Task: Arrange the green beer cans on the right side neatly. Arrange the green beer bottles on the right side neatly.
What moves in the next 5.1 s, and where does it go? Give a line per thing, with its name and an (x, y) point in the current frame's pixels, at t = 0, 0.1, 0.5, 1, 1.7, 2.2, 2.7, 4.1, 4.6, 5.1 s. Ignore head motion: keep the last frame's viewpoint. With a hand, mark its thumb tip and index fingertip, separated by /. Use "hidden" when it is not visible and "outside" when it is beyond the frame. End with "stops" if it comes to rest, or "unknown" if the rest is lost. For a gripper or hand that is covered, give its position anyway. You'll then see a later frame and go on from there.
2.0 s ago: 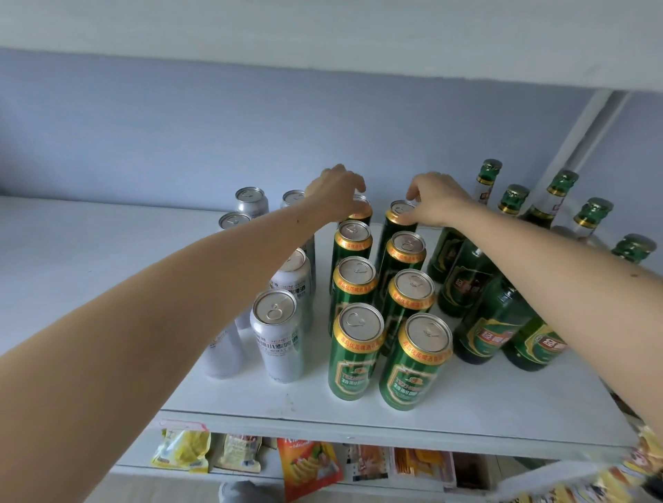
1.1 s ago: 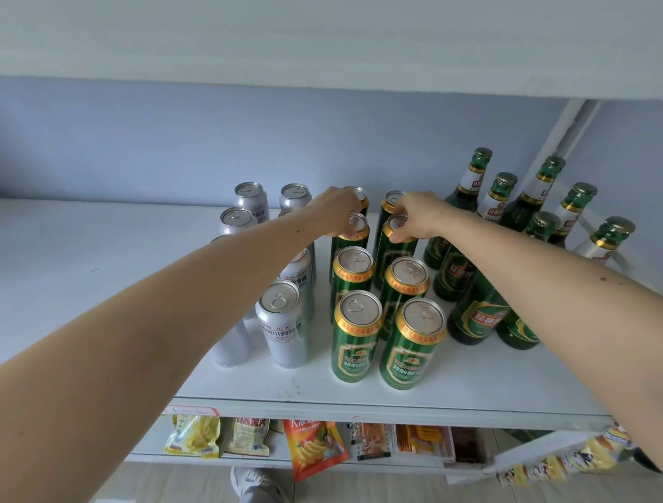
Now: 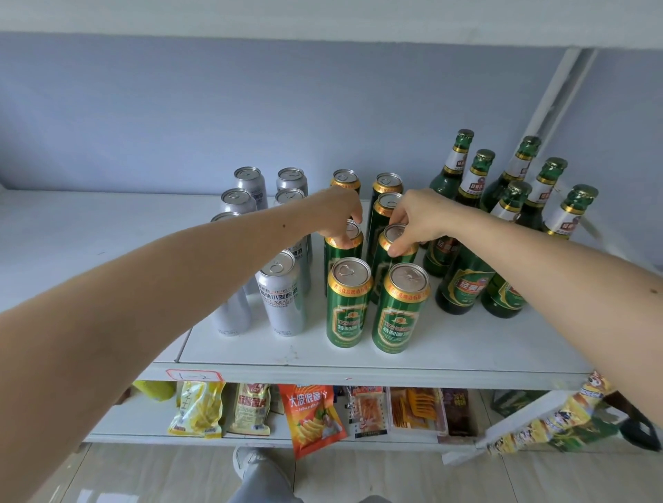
green beer can with gold rim: (347, 305) (347, 305) (347, 305) (347, 305) (344, 303) (345, 296) (344, 296) (359, 295) stops
green beer can with gold rim: (399, 310) (399, 310) (399, 310) (399, 310) (397, 299) (393, 295) (394, 296) (400, 295) stops
green beer can with gold rim: (392, 255) (392, 254) (391, 252) (385, 242) stops
green glass beer bottle: (473, 269) (473, 269) (473, 269) (473, 269) (473, 269) (473, 269) (473, 269) (480, 257) (481, 261) (488, 273)
left hand: (354, 242)/(362, 214) (353, 239)/(363, 212) (356, 242)/(365, 214) (372, 252)/(365, 234) (361, 292)/(370, 259) (357, 290)/(371, 253) (356, 292)/(372, 252) (501, 286)/(465, 255) (496, 297)/(462, 266) (499, 309)/(463, 275)
right hand: (386, 254)/(391, 226) (386, 251)/(392, 222) (383, 250)/(392, 222) (384, 263)/(399, 242) (401, 297)/(391, 260) (401, 291)/(388, 263) (402, 288)/(386, 261) (511, 202)/(507, 194) (508, 209)/(511, 202) (519, 219)/(523, 213)

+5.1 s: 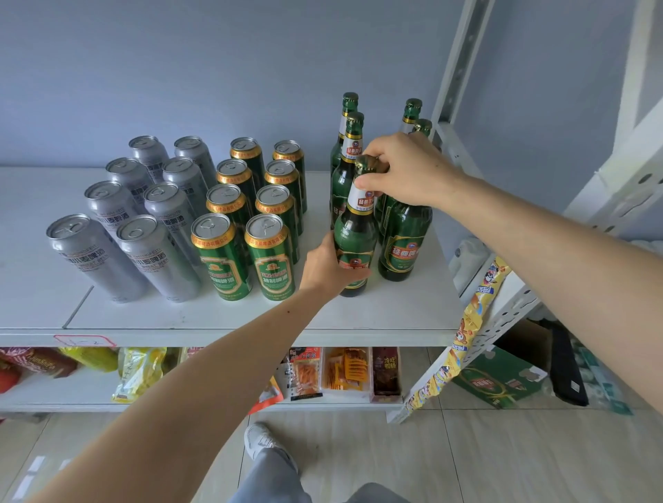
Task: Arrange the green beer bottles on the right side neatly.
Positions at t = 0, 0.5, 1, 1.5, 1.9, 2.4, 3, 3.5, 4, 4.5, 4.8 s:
green glass beer bottle: (406, 228) (406, 228) (408, 224) (409, 227) (418, 241) stops
green glass beer bottle: (344, 178) (344, 178) (344, 178) (344, 178) (344, 178) (344, 178) (344, 178) (345, 181) (344, 185) (346, 194) (344, 194)
green glass beer bottle: (391, 203) (391, 203) (391, 203) (391, 203) (391, 203) (391, 203) (391, 203) (404, 193) (403, 196) (406, 204) (405, 205)
left hand: (369, 270)/(344, 239) (367, 275)/(326, 262) (413, 292)/(382, 275) (415, 273)/(386, 250) (419, 286)/(395, 270) (416, 289)/(391, 272) (399, 189)/(385, 186) (365, 126)/(359, 109) (358, 122)/(357, 116) (366, 131)/(362, 125) (366, 137)/(364, 130)
right hand: (356, 179)/(367, 173) (351, 189)/(357, 163) (405, 161)/(416, 140) (412, 166)/(421, 162) (419, 182)/(426, 177) (420, 187)/(423, 168) (415, 123)/(419, 112) (412, 139)/(411, 123) (416, 141)/(413, 133) (419, 146)/(416, 135) (419, 147)/(413, 132)

